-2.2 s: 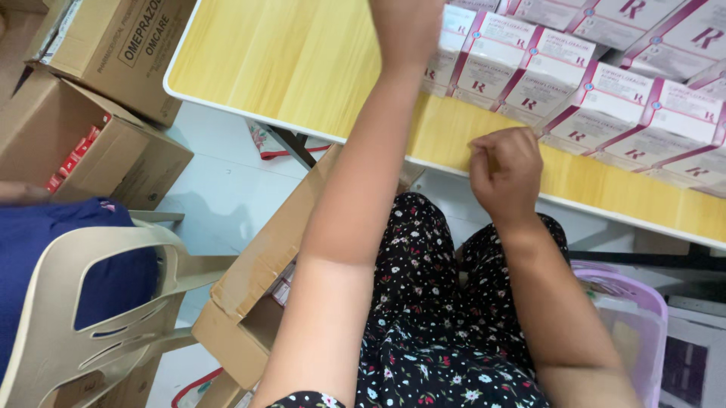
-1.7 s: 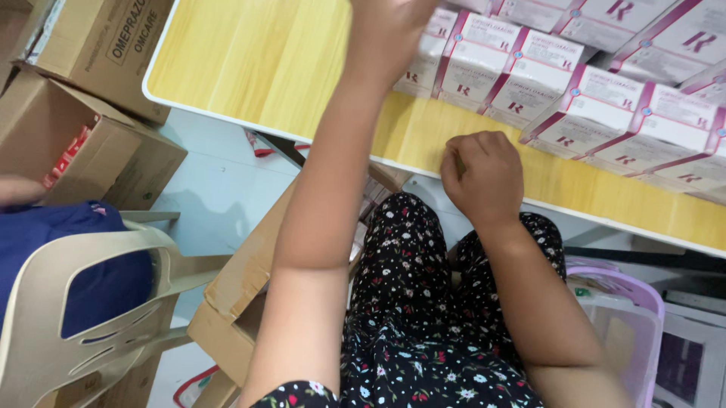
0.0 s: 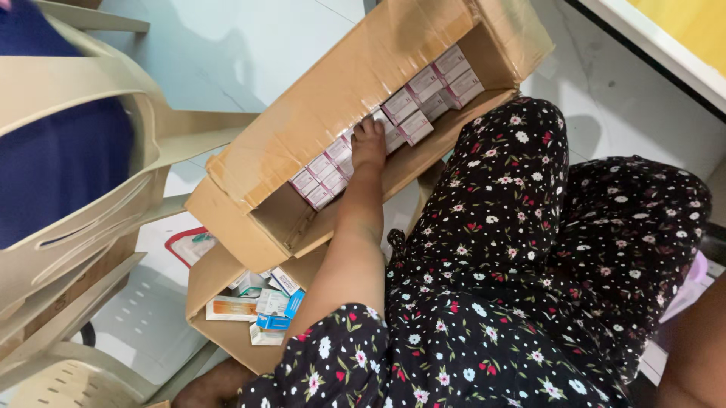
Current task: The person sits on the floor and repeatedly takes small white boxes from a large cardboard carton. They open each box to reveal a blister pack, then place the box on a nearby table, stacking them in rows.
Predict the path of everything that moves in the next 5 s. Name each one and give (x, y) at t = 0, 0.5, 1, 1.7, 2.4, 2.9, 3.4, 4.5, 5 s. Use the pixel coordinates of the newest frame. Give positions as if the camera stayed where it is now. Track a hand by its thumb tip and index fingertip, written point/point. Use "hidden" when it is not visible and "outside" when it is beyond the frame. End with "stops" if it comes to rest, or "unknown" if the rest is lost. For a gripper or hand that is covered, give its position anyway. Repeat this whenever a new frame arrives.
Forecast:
white and magenta medicine box: hidden (379, 141) (488, 182) outside outside outside outside outside outside
left hand: (379, 139)/(377, 122) (384, 162)/(375, 127) (477, 236)/(407, 156) outside outside outside outside outside outside

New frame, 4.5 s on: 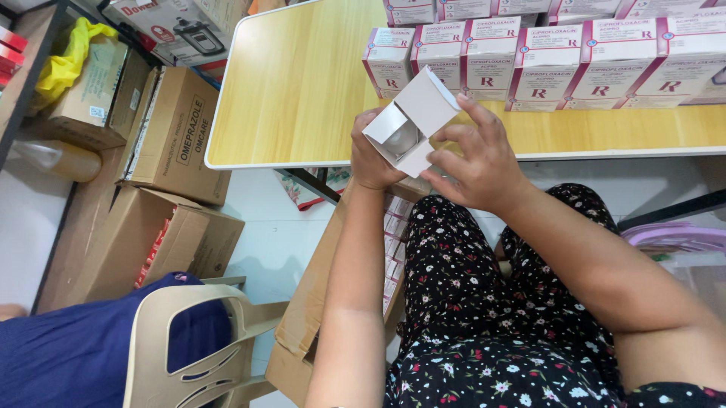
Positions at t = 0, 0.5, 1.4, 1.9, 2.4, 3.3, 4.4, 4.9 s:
white and magenta medicine box: (404, 131) (396, 113) (325, 117) (300, 49) outside hidden hidden hidden
left hand: (429, 156)/(373, 114) (413, 138)/(368, 111) (355, 120)/(315, 113) (310, 37)/(287, 31) outside outside (348, 265)/(334, 258) (318, 244)/(298, 243)
right hand: (425, 174)/(436, 157) (401, 123)/(410, 77) (415, 154)/(407, 137) (418, 134)/(419, 131) (405, 137)/(402, 131) (405, 141)/(402, 132) (449, 129)/(439, 114) (454, 122)/(449, 105)

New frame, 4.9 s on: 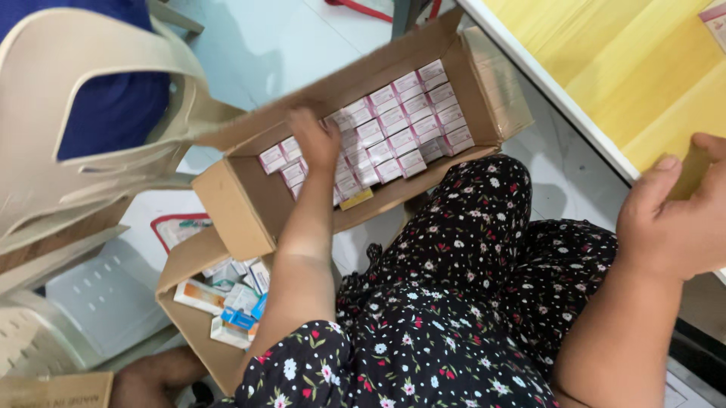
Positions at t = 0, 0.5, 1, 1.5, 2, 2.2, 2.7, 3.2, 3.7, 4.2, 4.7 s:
white and magenta medicine box: hidden hidden (380, 164) (585, 126) (718, 146) (721, 139) outside outside (717, 205) (699, 179) outside
left hand: (333, 126)/(313, 108) (375, 142)/(366, 127) (380, 176)/(370, 148) (531, 152)/(515, 68) (672, 208)/outside (670, 190)/outside (679, 195)/outside (652, 195)/outside (652, 199)/outside (647, 195)/outside (659, 200)/outside
right hand: (669, 187)/(689, 163) (671, 189)/(691, 161) (652, 168)/(680, 147) (648, 176)/(689, 163) (677, 212)/outside outside outside outside outside outside outside

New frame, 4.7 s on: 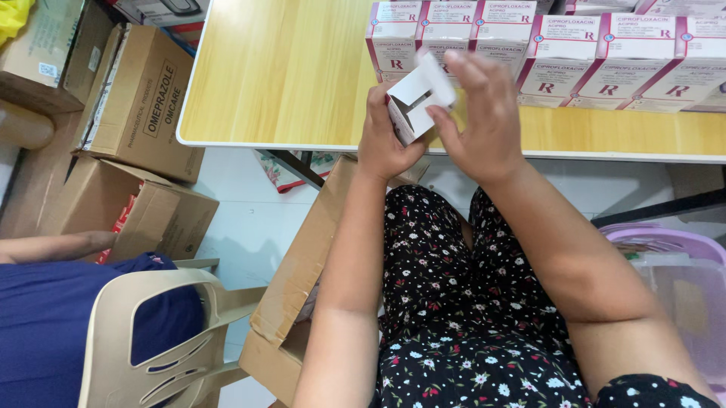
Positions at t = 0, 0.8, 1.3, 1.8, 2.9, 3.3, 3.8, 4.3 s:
white and magenta medicine box: (416, 107) (414, 98) (415, 92) (464, 26) hidden hidden hidden hidden
left hand: (424, 132)/(393, 82) (429, 124)/(389, 78) (431, 118)/(389, 73) (439, 133)/(388, 75) (362, 153)/(337, 135) (363, 267)/(354, 260) (371, 238)/(366, 210) (365, 233)/(359, 216)
right hand: (428, 114)/(444, 67) (415, 125)/(412, 104) (413, 121)/(418, 101) (477, 60)/(496, 21) (404, 142)/(390, 132) (387, 147)/(378, 123) (395, 132)/(366, 103) (398, 128)/(369, 97)

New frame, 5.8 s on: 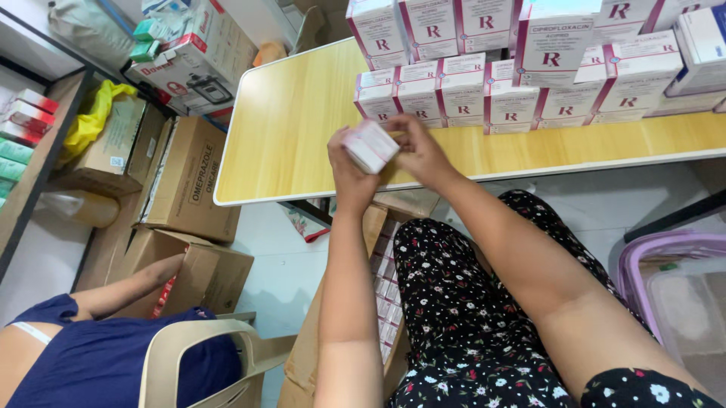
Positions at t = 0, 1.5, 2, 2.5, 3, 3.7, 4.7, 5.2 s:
white and magenta medicine box: (371, 147) (368, 152) (362, 149) (363, 153) (362, 153) (360, 149) (437, 38) (476, 51)
left hand: (378, 163)/(348, 132) (388, 169)/(345, 151) (386, 172)/(331, 137) (383, 171)/(328, 140) (383, 171)/(336, 148) (376, 164)/(332, 143) (493, 60)/(414, 31) (403, 160)/(360, 144)
right hand: (392, 158)/(390, 123) (392, 166)/(379, 146) (360, 145)/(360, 130) (385, 158)/(387, 150) (357, 150)/(346, 119) (345, 173)/(343, 154) (431, 168)/(434, 146) (429, 167)/(434, 155)

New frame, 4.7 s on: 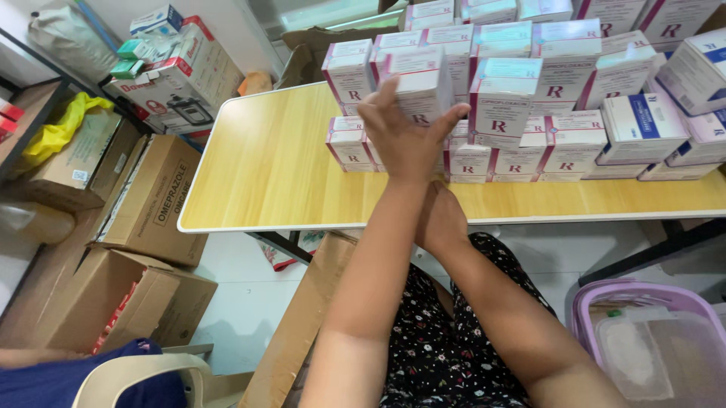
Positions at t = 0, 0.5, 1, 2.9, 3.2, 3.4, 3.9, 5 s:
white and magenta medicine box: (416, 88) (443, 120) stops
white and magenta medicine box: hidden hidden hidden hidden hidden (318, 379) (333, 217) (394, 184)
left hand: (463, 114)/(394, 82) (379, 195)/(339, 176) (344, 374)/(331, 358) (293, 343)/(272, 340) (300, 379)/(275, 377) (318, 385)/(299, 372) (319, 263)/(297, 238) (400, 201)/(380, 168)
right hand: (405, 205)/(409, 184) (404, 203)/(409, 192) (425, 208)/(420, 197) unknown

